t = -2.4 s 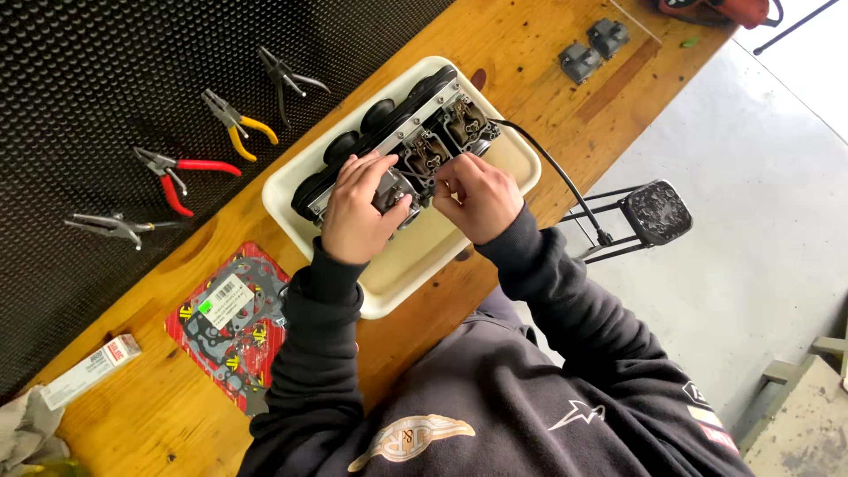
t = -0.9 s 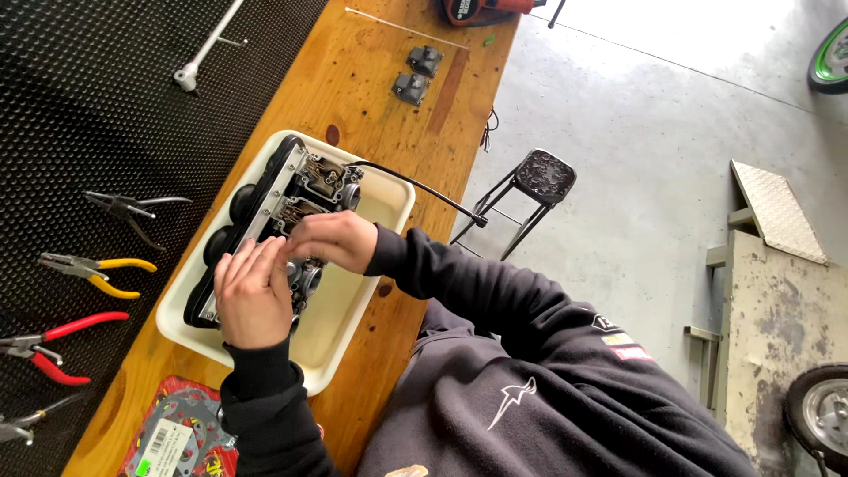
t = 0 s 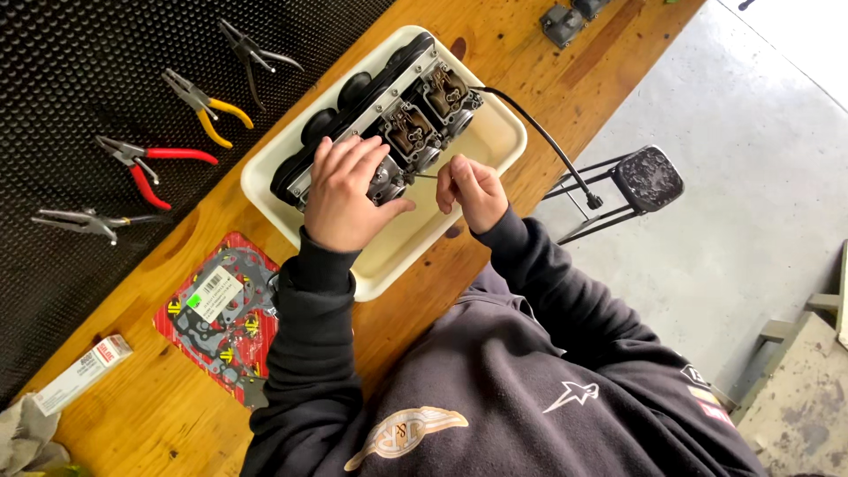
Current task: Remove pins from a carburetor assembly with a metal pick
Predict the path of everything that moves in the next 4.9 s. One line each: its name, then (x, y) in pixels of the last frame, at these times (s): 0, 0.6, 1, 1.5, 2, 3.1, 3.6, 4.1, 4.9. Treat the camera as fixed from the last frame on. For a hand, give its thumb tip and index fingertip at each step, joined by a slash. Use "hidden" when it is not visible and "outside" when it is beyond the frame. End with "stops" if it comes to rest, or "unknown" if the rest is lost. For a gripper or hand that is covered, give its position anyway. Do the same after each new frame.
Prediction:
thin L-shaped metal pick (hex key): (428, 176) (429, 176) (432, 153) (423, 210) (415, 212) (395, 216) (418, 210) (425, 214) hidden
left hand: (412, 209)/(387, 148) (414, 199)/(386, 149) (409, 194)/(387, 151) (397, 177)/(381, 153) stops
right hand: (457, 155)/(441, 193) (455, 156)/(440, 193) (425, 167)/(412, 165) (416, 188)/(408, 198) (408, 185)/(401, 203) (403, 183)/(386, 201) (405, 187)/(402, 203) (406, 192)/(403, 195) (403, 179)/(413, 201)

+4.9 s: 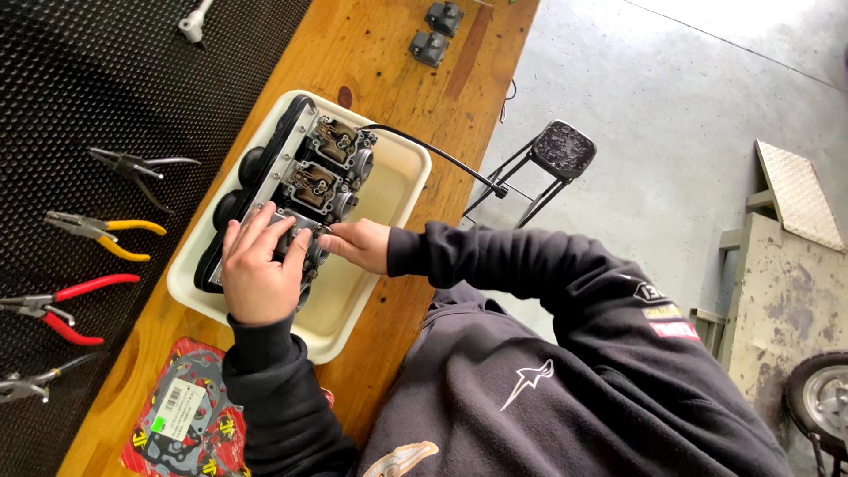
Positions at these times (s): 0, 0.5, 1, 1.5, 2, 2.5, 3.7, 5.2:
thin L-shaped metal pick (hex key): hidden hidden hidden (262, 205) (235, 238) (214, 224) (238, 201) (261, 223)
left hand: (312, 232)/(294, 222) (308, 231)/(294, 222) (309, 233)/(292, 220) (244, 230)/(245, 221) (234, 242)/(230, 234) (216, 227)/(221, 222) (251, 210)/(222, 178) (272, 220)/(241, 212)
right hand: (324, 232)/(343, 248) (333, 223)/(346, 201) (321, 218)/(330, 214) (274, 207)/(270, 194) (258, 204)/(269, 213) (257, 235)/(258, 229) (265, 237)/(269, 231) (272, 237)/(275, 231)

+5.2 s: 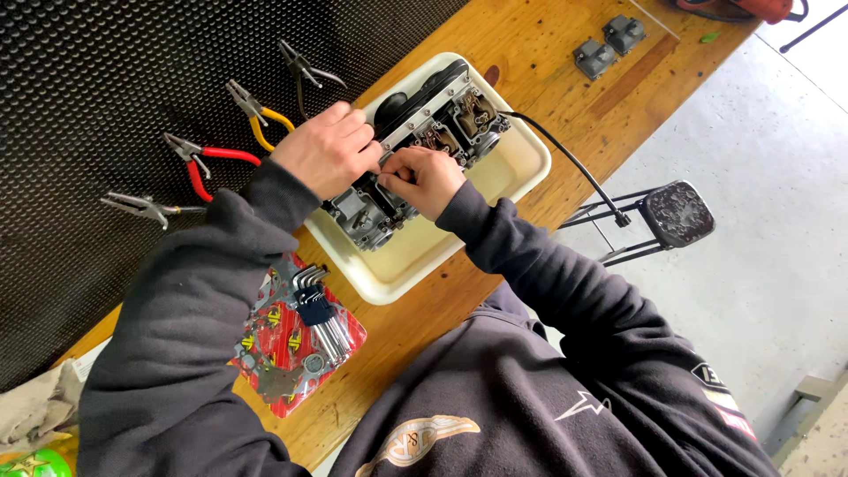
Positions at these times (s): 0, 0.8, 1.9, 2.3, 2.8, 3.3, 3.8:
thin L-shaped metal pick (hex key): (379, 164) (377, 169) (371, 179) (376, 170) (391, 151) (394, 150) (395, 170)
left hand: (389, 165)/(367, 148) (386, 165)/(363, 153) (374, 188)/(353, 197) (375, 174)/(373, 174) (390, 165)/(394, 157) (396, 164)/(397, 155) (394, 169)/(399, 162)
right hand: (383, 180)/(387, 176) (386, 183)/(390, 173) (366, 241)/(389, 173) (409, 165)/(407, 167) (396, 158)/(395, 159) (397, 159)/(399, 164) (410, 169)/(399, 168)

